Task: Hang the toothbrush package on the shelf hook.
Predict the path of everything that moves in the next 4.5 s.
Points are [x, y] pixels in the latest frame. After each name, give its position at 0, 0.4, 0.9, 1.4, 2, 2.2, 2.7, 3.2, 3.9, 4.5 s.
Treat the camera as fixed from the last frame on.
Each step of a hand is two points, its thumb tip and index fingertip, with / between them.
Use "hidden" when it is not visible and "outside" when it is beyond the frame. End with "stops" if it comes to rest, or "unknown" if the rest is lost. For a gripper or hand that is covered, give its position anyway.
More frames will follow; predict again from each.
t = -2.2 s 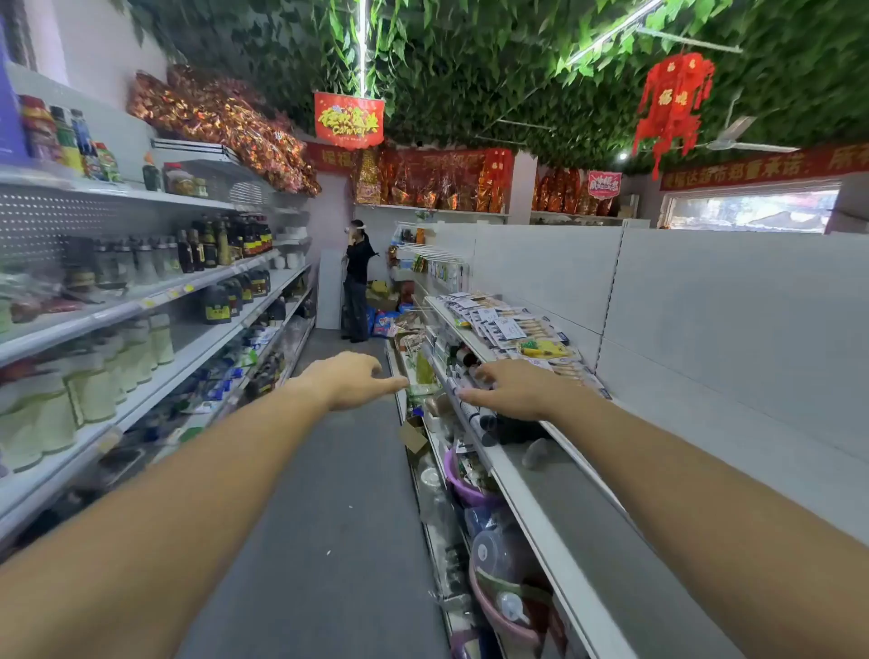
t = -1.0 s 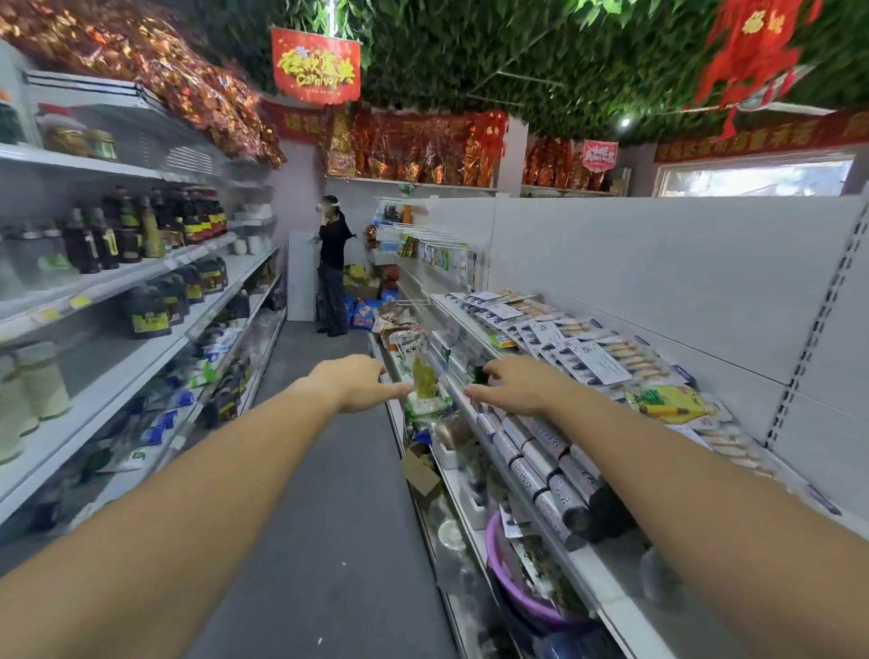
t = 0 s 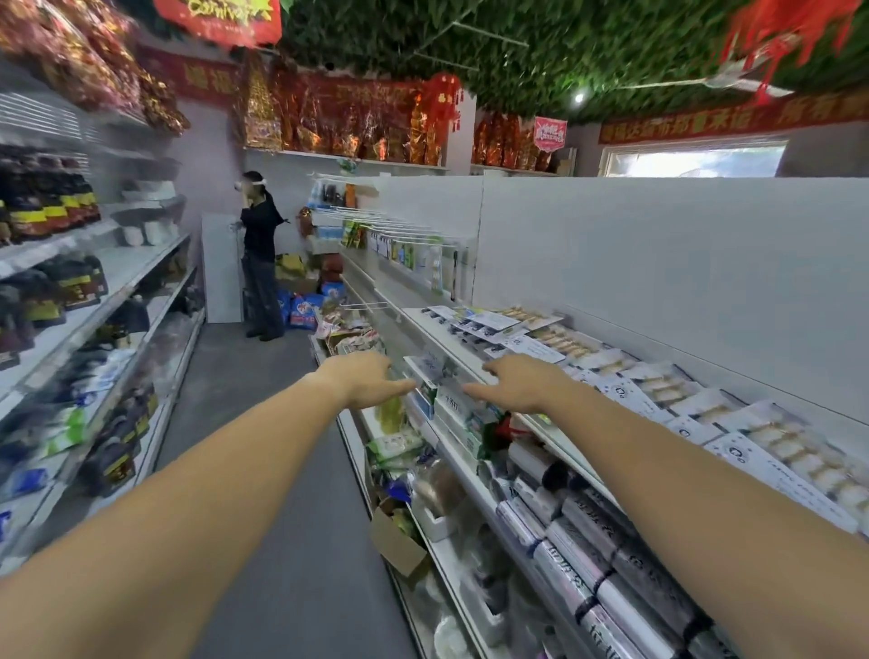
white and navy six-toothbrush pack: hidden [518, 321] [518, 321] [518, 321] [518, 321] [518, 321] [512, 329] [508, 330] [510, 338] [502, 334]
left hand: [418, 379]/[388, 359] [358, 331]/[340, 321] [366, 297]/[352, 291] [402, 281]/[395, 275] [429, 282]/[439, 287] [437, 290]/[438, 289] [440, 298]/[438, 300] [435, 309]/[435, 309] [435, 297]/[438, 295] [430, 301]/[434, 302]
right hand: [463, 382]/[490, 368] [406, 332]/[433, 323] [393, 291]/[416, 292] [427, 281]/[447, 281] [474, 290]/[502, 302] [482, 300]/[509, 316] [486, 315]/[520, 326] [480, 319]/[507, 328] [478, 322]/[533, 319] [482, 315]/[504, 331]

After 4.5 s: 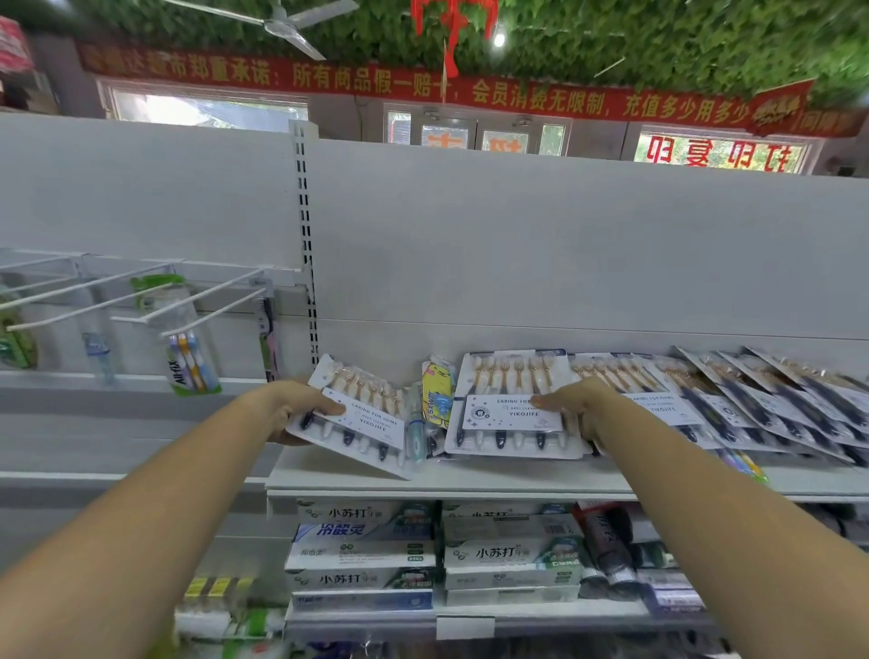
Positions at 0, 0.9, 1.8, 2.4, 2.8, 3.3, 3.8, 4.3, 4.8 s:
white and navy six-toothbrush pack: [357, 416] [359, 356] [280, 473] outside outside hidden hidden outside outside
white and navy six-toothbrush pack: [516, 404] [541, 360] [444, 429] [238, 536] outside outside outside outside outside
left hand: [340, 424]/[334, 420] [340, 387]/[314, 350] [257, 533]/[202, 476] outside outside unknown
right hand: [528, 398]/[560, 401] [566, 379]/[569, 363] [501, 456]/[492, 423] [299, 566]/[287, 503] outside/[34, 593] outside outside outside outside

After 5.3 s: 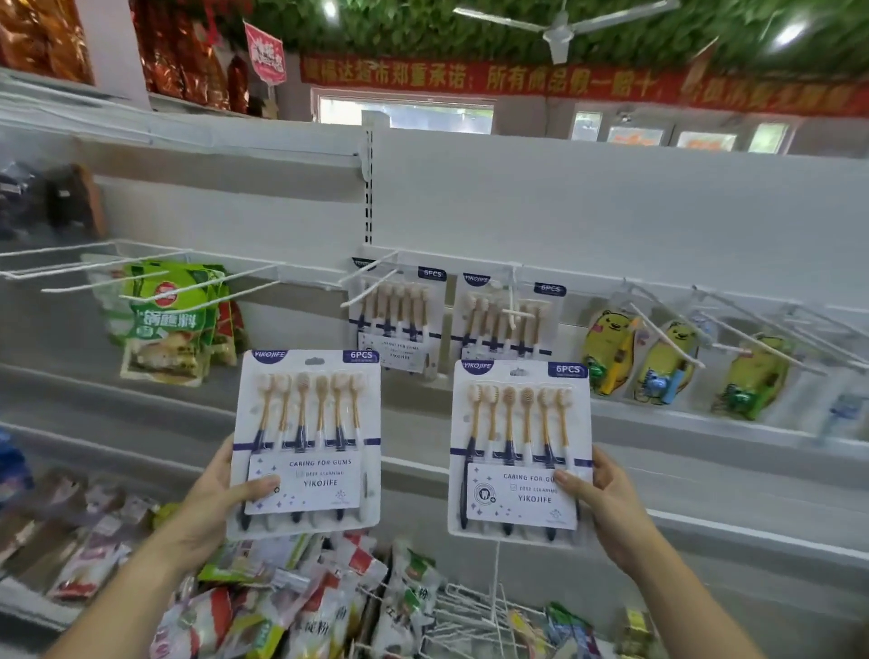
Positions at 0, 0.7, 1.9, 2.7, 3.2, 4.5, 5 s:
white and navy six-toothbrush pack: [307, 442] [319, 400] [337, 387] [351, 372] [361, 368] [393, 324] [400, 319]
white and navy six-toothbrush pack: [520, 451] [514, 448] [523, 434] [491, 420] [505, 416] [504, 340] [499, 336]
left hand: [281, 494]/[273, 428] [262, 443]/[285, 381] [285, 423]/[300, 366] [315, 399]/[312, 361] [324, 394]/[322, 361] [372, 351]/[356, 349] [430, 354]/[412, 340]
right hand: [549, 480]/[555, 445] [543, 501]/[572, 452] [568, 474]/[576, 425] [529, 461]/[546, 417] [543, 450]/[558, 411] [523, 377]/[540, 390] [537, 388]/[574, 383]

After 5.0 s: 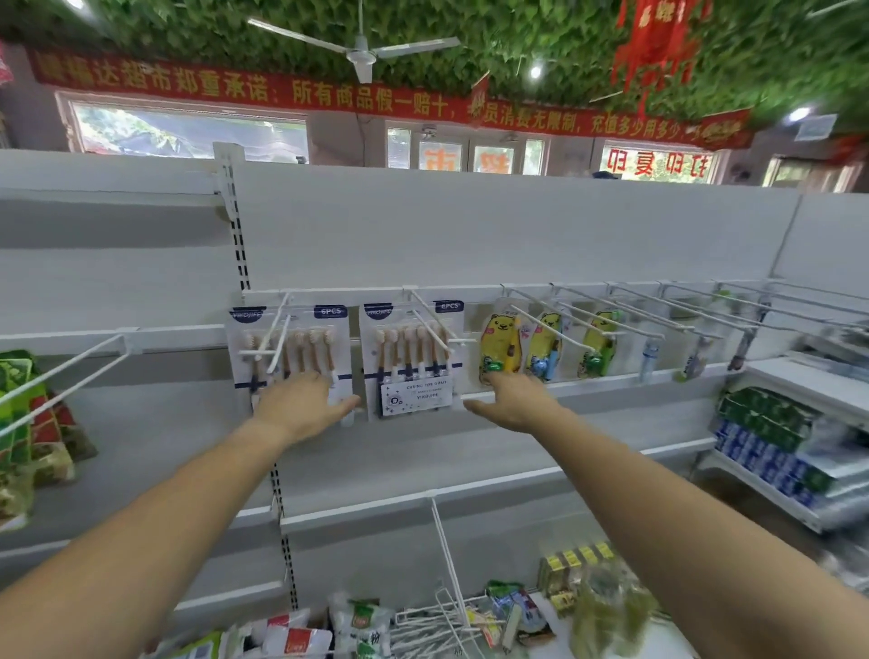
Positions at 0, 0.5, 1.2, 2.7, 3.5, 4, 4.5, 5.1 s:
left hand: [358, 394]/[328, 384] [588, 440]/[545, 415] outside [867, 329]/[826, 338] [861, 306]/[830, 319] outside outside outside
right hand: [464, 398]/[488, 384] [682, 453]/[693, 417] outside outside outside outside outside outside

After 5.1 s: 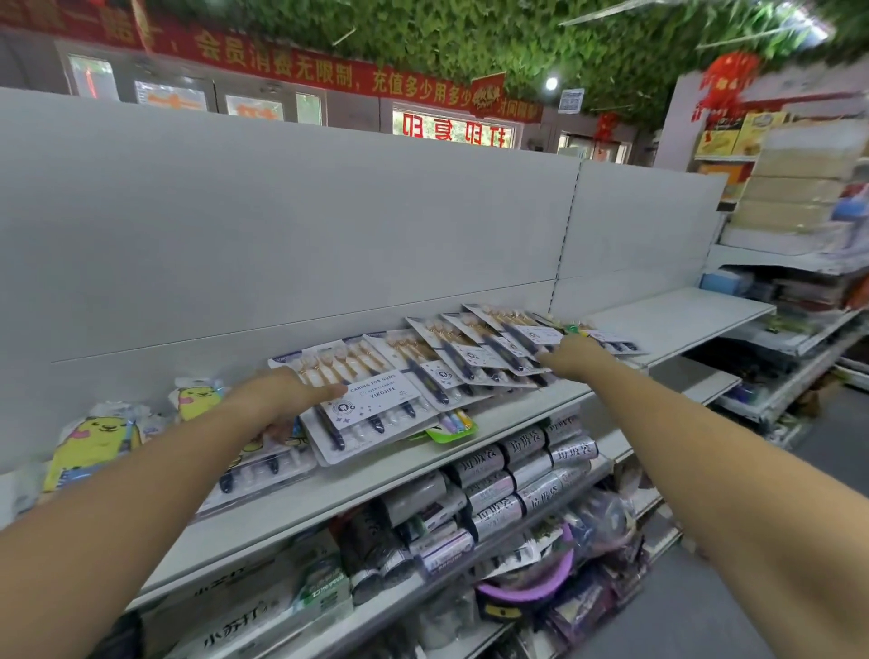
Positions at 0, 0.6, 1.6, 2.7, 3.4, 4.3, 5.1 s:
white and navy six-toothbrush pack: [356, 393] [317, 393] [325, 389] [131, 405] hidden hidden hidden
white and navy six-toothbrush pack: [524, 332] [531, 331] [520, 330] [351, 310] outside hidden hidden
left hand: [349, 383]/[298, 416] [313, 400]/[265, 425] [329, 392]/[307, 387] [115, 475]/[39, 430] unknown
right hand: [539, 354]/[565, 373] [582, 334]/[606, 341] [556, 329]/[548, 338] [425, 329]/[404, 314] outside unknown

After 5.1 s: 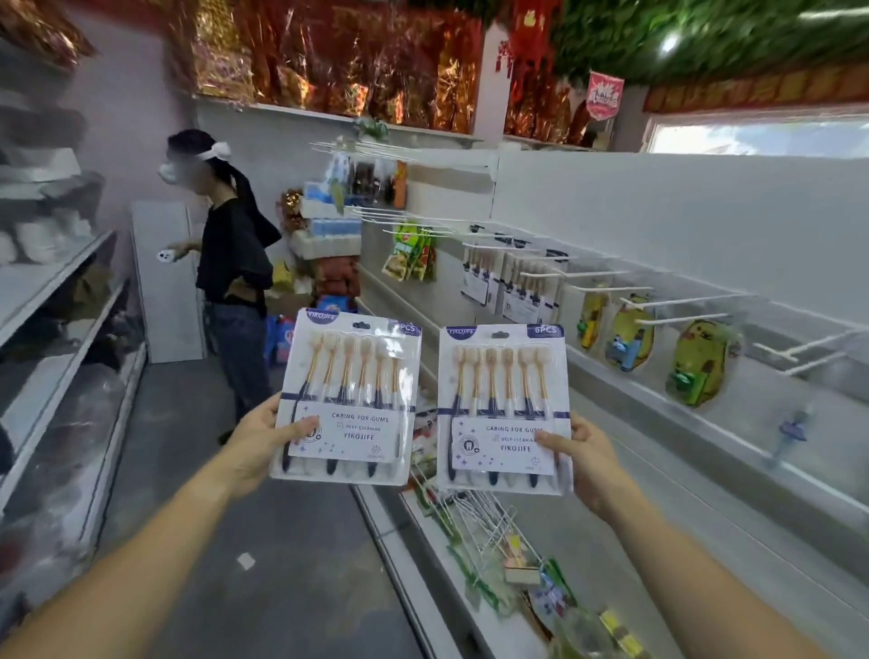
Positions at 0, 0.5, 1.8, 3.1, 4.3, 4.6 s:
white and navy six-toothbrush pack: [348, 397] [379, 334] [400, 280] [404, 269] stops
white and navy six-toothbrush pack: [504, 408] [470, 350] [452, 300] [433, 283] [459, 288] [459, 285]
left hand: [319, 423]/[318, 396] [357, 349]/[360, 333] [368, 283]/[394, 284] [379, 277]/[397, 272] [378, 269]/[403, 270] [380, 269]/[405, 274]
right hand: [530, 441]/[535, 418] [485, 373]/[494, 361] [436, 314]/[469, 316] [412, 294]/[457, 300] [449, 298]/[476, 300] [444, 290]/[481, 299]

